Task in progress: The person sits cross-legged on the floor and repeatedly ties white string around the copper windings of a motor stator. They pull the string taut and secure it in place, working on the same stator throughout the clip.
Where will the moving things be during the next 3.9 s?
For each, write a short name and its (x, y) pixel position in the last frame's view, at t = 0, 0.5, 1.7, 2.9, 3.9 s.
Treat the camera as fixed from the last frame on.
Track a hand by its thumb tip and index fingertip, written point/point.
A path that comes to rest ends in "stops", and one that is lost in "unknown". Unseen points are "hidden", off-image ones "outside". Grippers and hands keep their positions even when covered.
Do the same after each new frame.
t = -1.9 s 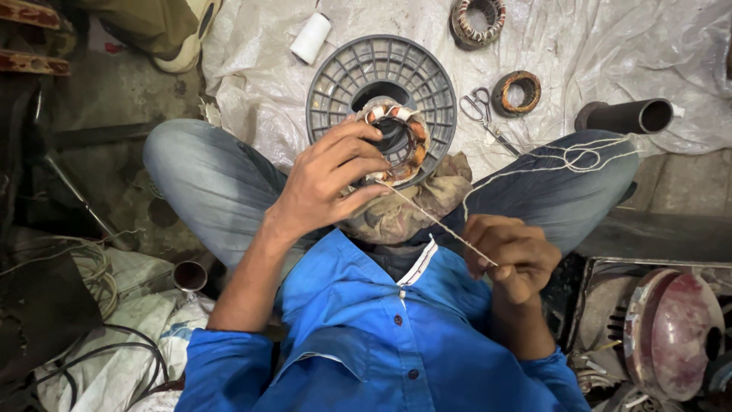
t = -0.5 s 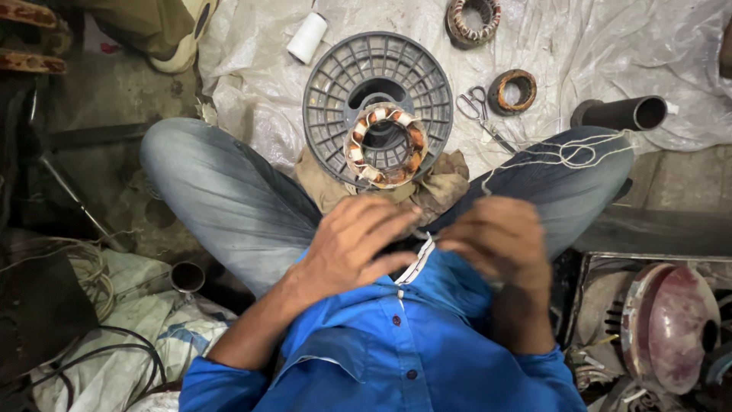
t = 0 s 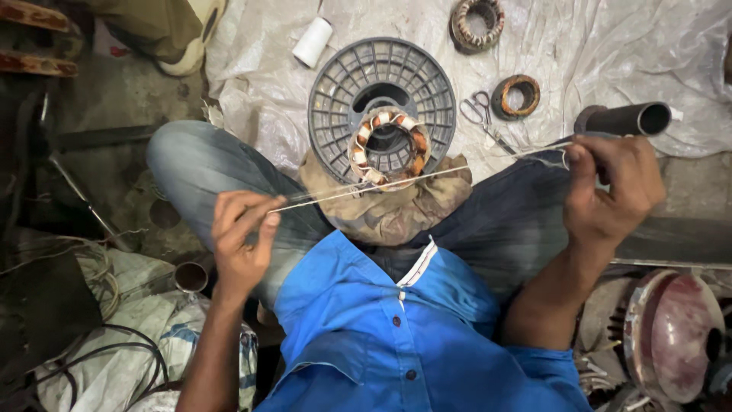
length of white string: (417, 179) (374, 241) (296, 176) (379, 226) (365, 217)
left hand: (286, 214)/(280, 199) (306, 252)/(315, 240) (316, 230)/(297, 203) (378, 247)/(366, 212) (313, 217)/(316, 217)
right hand: (564, 144)/(568, 146) (419, 244)/(428, 233) (417, 239)/(427, 229) (394, 244)/(399, 228) (416, 221)/(423, 208)

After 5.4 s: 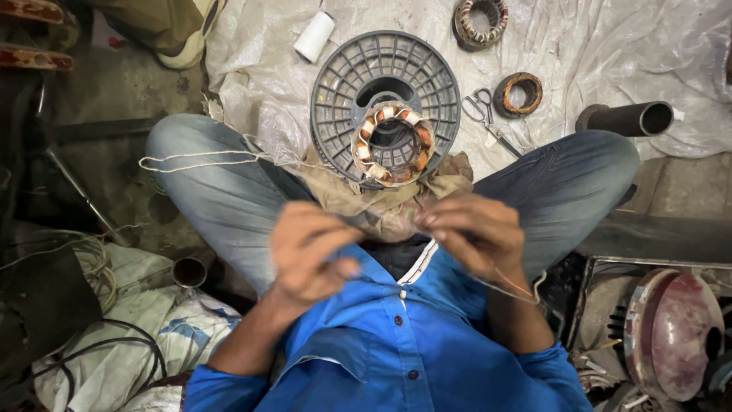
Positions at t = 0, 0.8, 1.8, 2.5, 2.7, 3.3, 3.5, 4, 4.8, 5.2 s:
length of white string: (383, 223) (411, 237) (404, 195) (423, 197) (425, 197) (284, 160) (420, 207) (380, 207) (444, 174) (407, 184)
left hand: (364, 260)/(352, 233) (403, 236)/(399, 222) (392, 198)/(384, 189) (389, 193)/(380, 157) (389, 195)/(383, 161) (391, 205)/(395, 192) (392, 208)/(392, 199) (402, 235)/(402, 228) (373, 204)/(386, 201) (389, 203)/(396, 202)
right hand: (431, 225)/(430, 218) (432, 248)/(425, 241) (429, 204)/(435, 197) (434, 167)/(436, 162) (429, 166)/(429, 163) (408, 185)/(408, 160) (431, 184)/(436, 162) (387, 295)/(378, 278) (626, 144)/(658, 129) (422, 190)/(434, 170)

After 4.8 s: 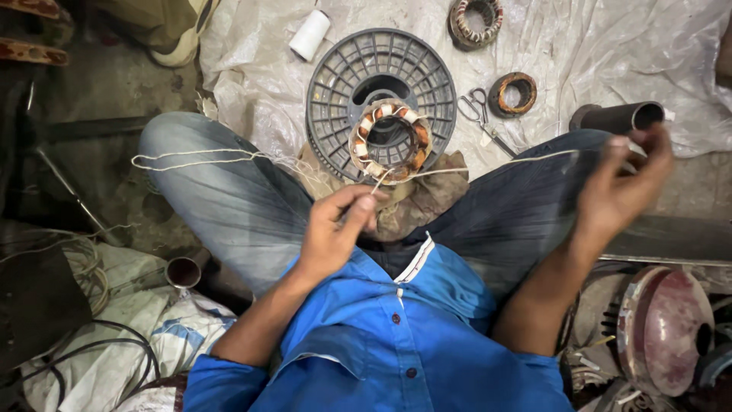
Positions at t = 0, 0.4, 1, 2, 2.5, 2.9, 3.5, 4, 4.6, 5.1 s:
length of white string: (440, 172) (403, 182) (437, 169) (400, 183) (446, 168) (417, 189) (407, 182) (418, 178) (486, 170) (445, 174)
left hand: (370, 202)/(383, 199) (385, 201)/(392, 200) (385, 199)/(390, 196) (384, 197)/(388, 194) (384, 197)/(386, 194) (383, 196)/(384, 192) (380, 196)/(382, 190) (384, 198)/(384, 191) (378, 196)/(379, 188) (375, 200)/(377, 191)
right hand: (621, 141)/(651, 126) (418, 188)/(430, 168) (549, 145)/(567, 137) (422, 196)/(432, 182) (532, 156)/(557, 140) (437, 203)/(451, 195) (424, 189)/(435, 177) (479, 178)/(490, 152) (629, 147)/(651, 146) (503, 171)/(512, 175)

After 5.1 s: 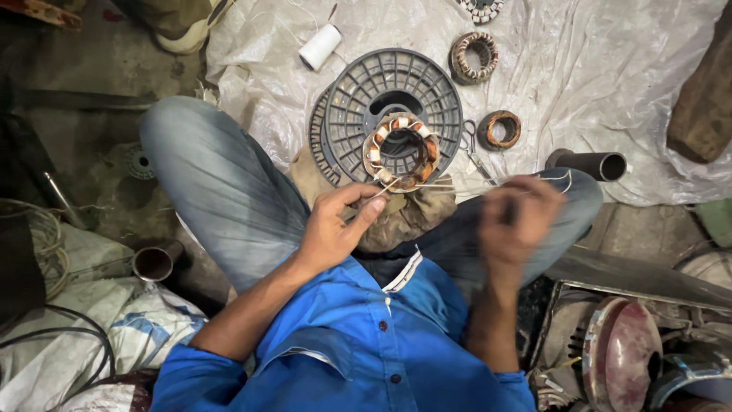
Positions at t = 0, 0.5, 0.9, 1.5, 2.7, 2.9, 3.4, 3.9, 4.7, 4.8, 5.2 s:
length of white string: (446, 189) (406, 195) (436, 199) (416, 209) (396, 215) (402, 212) (394, 209) (388, 226) (397, 200) (397, 216) (379, 174)
left hand: (380, 204)/(381, 197) (396, 213)/(396, 202) (390, 198)/(387, 189) (385, 197)/(391, 182) (390, 196)/(393, 174) (389, 203)/(393, 173) (391, 199)/(394, 176) (388, 201)/(390, 174) (389, 262)/(389, 226) (393, 277)/(396, 236) (275, 179)/(259, 158)
right hand: (496, 193)/(504, 197) (419, 205)/(432, 193) (459, 216)/(464, 215) (408, 251)/(416, 229) (390, 242)/(389, 231) (398, 234)/(399, 226) (391, 233)/(386, 235) (382, 239)/(380, 234) (427, 248)/(431, 242) (407, 260)/(412, 252) (466, 189)/(472, 185)

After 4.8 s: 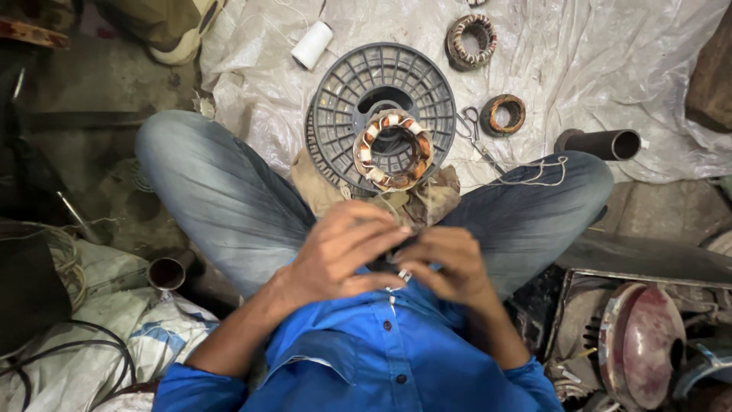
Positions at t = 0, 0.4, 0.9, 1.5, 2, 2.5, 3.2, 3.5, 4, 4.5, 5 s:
length of white string: (395, 214) (372, 173) (340, 164) (365, 156) (396, 192) (384, 202) (379, 207) (326, 145) (393, 179) (399, 200) (385, 242)
left hand: (393, 277)/(393, 235) (267, 186)/(248, 166) (239, 152)/(241, 151) (285, 145)/(291, 133) (386, 205)/(382, 188) (383, 203)/(372, 171) (384, 214)/(380, 186) (146, 136)/(158, 130) (330, 174)/(341, 175) (388, 208)/(384, 197) (285, 342)/(301, 329)
right hand: (409, 257)/(413, 249) (464, 182)/(471, 176) (430, 184)/(437, 175) (423, 177)/(430, 165) (414, 198)/(418, 187) (405, 208)/(409, 196) (393, 208)/(397, 196) (473, 153)/(477, 145) (436, 185)/(441, 175) (411, 200)/(419, 189) (485, 138)/(490, 126)

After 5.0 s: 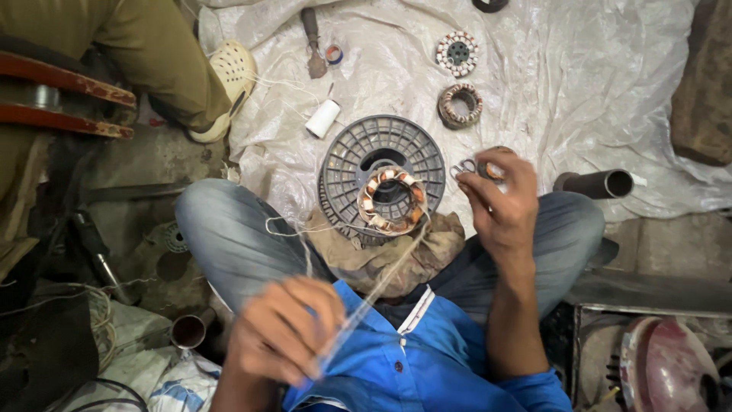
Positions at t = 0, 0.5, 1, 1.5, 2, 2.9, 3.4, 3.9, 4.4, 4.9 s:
length of white string: (383, 283) (481, 276) (452, 273) (402, 223) (388, 235) (390, 235) (390, 235) (392, 232) (383, 232) (361, 261)
left hand: (295, 375)/(310, 364) (380, 257)/(375, 239) (390, 246)/(390, 233) (390, 227)/(387, 217) (394, 242)/(384, 209) (389, 243)/(384, 220) (388, 242)/(383, 220) (390, 241)/(386, 212) (394, 246)/(398, 232) (406, 284)/(412, 267)
right hand: (467, 189)/(468, 179) (437, 243)/(429, 235) (425, 249)/(426, 222) (417, 228)/(415, 220) (423, 209)/(420, 202) (424, 210)/(425, 206) (416, 215)/(418, 210) (417, 215)/(409, 203) (415, 219)/(407, 206) (384, 337)/(357, 332)

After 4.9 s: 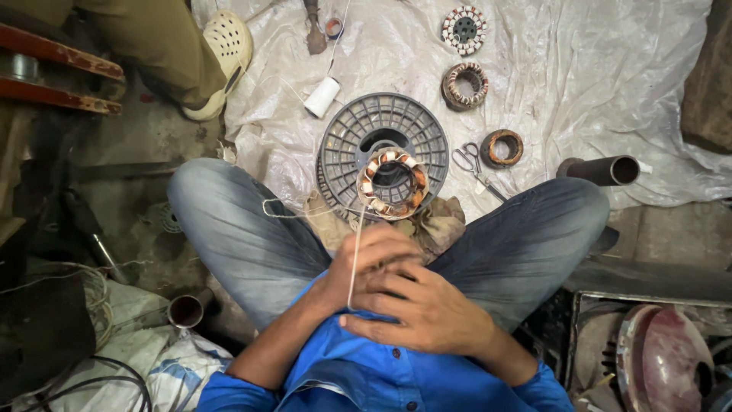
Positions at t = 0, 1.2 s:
length of white string: (358, 246) (401, 216)
left hand: (404, 270)/(410, 253) (382, 230)/(392, 233)
right hand: (381, 324)/(353, 319) (417, 223)/(425, 206)

